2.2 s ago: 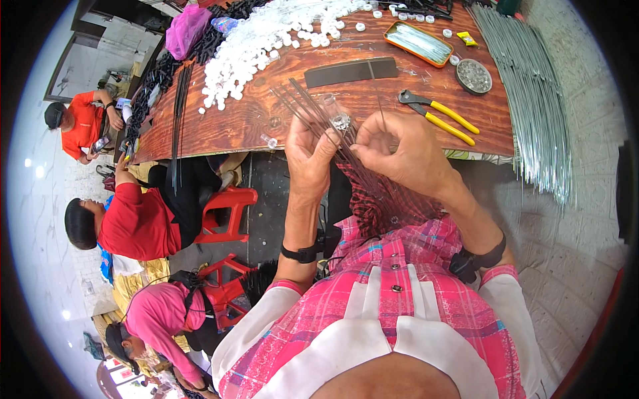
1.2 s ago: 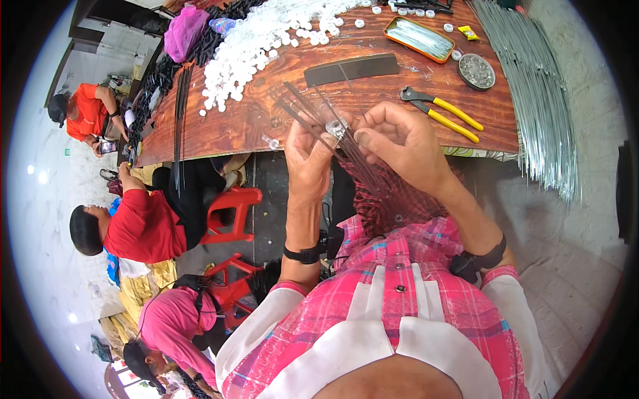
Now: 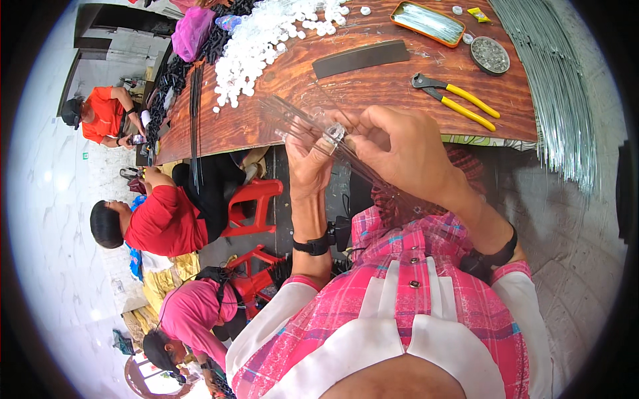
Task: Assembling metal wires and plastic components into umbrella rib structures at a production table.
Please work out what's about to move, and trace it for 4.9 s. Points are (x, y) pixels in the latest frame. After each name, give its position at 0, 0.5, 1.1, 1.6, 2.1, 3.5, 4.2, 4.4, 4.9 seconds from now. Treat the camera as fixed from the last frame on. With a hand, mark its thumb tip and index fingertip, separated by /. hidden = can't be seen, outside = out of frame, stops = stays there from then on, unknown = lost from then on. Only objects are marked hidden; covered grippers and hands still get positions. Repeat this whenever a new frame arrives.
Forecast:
umbrella rib bundle with clear plastic runner: (344, 151) (349, 141) (366, 152) (373, 152) (356, 156) (363, 147) (381, 163) (392, 138) (399, 127)
left hand: (333, 142)/(329, 114) (335, 129)/(330, 107) (352, 139)/(348, 115) (360, 143)/(360, 113) (342, 145)/(339, 117) (358, 135)/(346, 110) (374, 150)/(376, 119) (379, 128)/(377, 101) (391, 117)/(381, 100)
right hand: (356, 142)/(367, 135) (366, 132)/(371, 125) (382, 136)/(393, 139) (390, 139)/(394, 143) (370, 148)/(378, 145) (377, 138)/(376, 131) (382, 142)/(394, 125) (398, 129)/(391, 104) (411, 115)/(395, 117)

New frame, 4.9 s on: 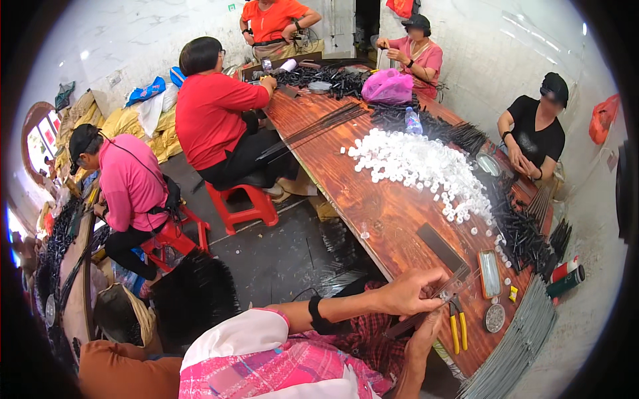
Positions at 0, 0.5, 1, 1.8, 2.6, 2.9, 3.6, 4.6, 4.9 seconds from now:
umbrella rib bundle with clear plastic runner: (427, 307) (423, 297) (422, 294) (421, 292) (433, 291) (435, 293) (440, 296) (431, 297) (434, 299)
left hand: (438, 302)/(443, 289) (432, 291)/(445, 273) (427, 289)/(443, 271) (429, 287)/(438, 282) (437, 294)/(439, 290) (438, 297)/(437, 292) (438, 303)/(441, 294) (443, 300)/(454, 294) (445, 303)/(453, 297)
right hand: (437, 307)/(423, 298) (428, 299)/(416, 291) (434, 298)/(414, 289) (430, 293)/(405, 298) (446, 302)/(452, 294) (453, 297)/(446, 296) (459, 305)/(451, 305) (461, 340)/(450, 347) (474, 345)/(474, 326)

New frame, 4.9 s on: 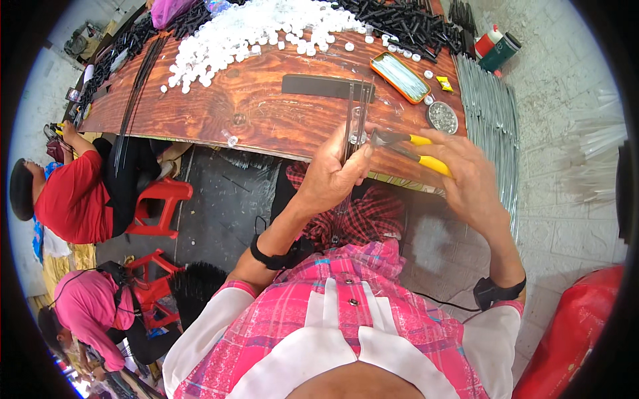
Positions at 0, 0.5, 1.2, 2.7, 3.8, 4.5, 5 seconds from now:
umbrella rib bundle with clear plastic runner: (350, 149) (348, 151) (326, 157) (335, 156) (335, 163) (324, 160) (323, 163)
yellow-handled cutting pliers: (411, 149) (410, 152) (372, 173) (393, 184) (383, 198) (370, 198) (371, 194)
left hand: (366, 146)/(371, 131) (366, 153)/(374, 130) (339, 163)/(355, 134) (351, 158)/(364, 140) (341, 164)/(360, 142) (315, 155)/(350, 139) (316, 154)/(347, 143)
right hand: (442, 169)/(425, 148) (434, 173)/(433, 152) (377, 189)/(382, 186) (402, 215)/(401, 211) (390, 205)/(382, 233) (383, 211)/(363, 210) (385, 209)/(372, 218)

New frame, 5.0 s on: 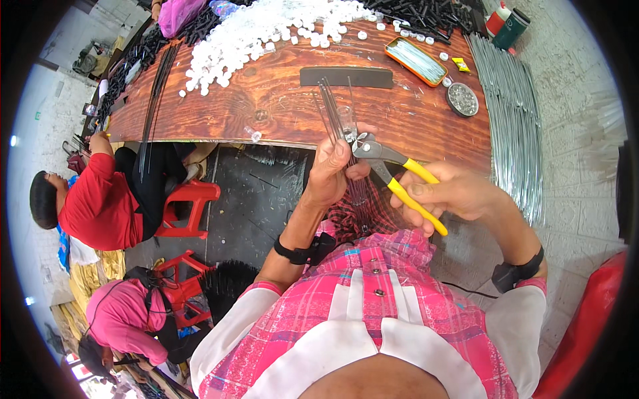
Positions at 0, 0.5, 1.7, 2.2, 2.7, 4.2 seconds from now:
umbrella rib bundle with clear plastic runner: (347, 151) (338, 148) (358, 137) (356, 135) (357, 129) (352, 138)
yellow-handled cutting pliers: (395, 176) (378, 176) (430, 140) (464, 94) (470, 84) (407, 110)
left hand: (339, 142)/(370, 129) (328, 137)/(360, 122) (369, 135)/(377, 114) (372, 135)/(373, 104) (355, 117)/(375, 99) (361, 130)/(366, 109)
right hand: (412, 192)/(400, 203) (391, 175)/(377, 212) (432, 162)/(429, 167) (467, 106)/(474, 107) (469, 93)/(478, 95) (383, 131)/(383, 137)

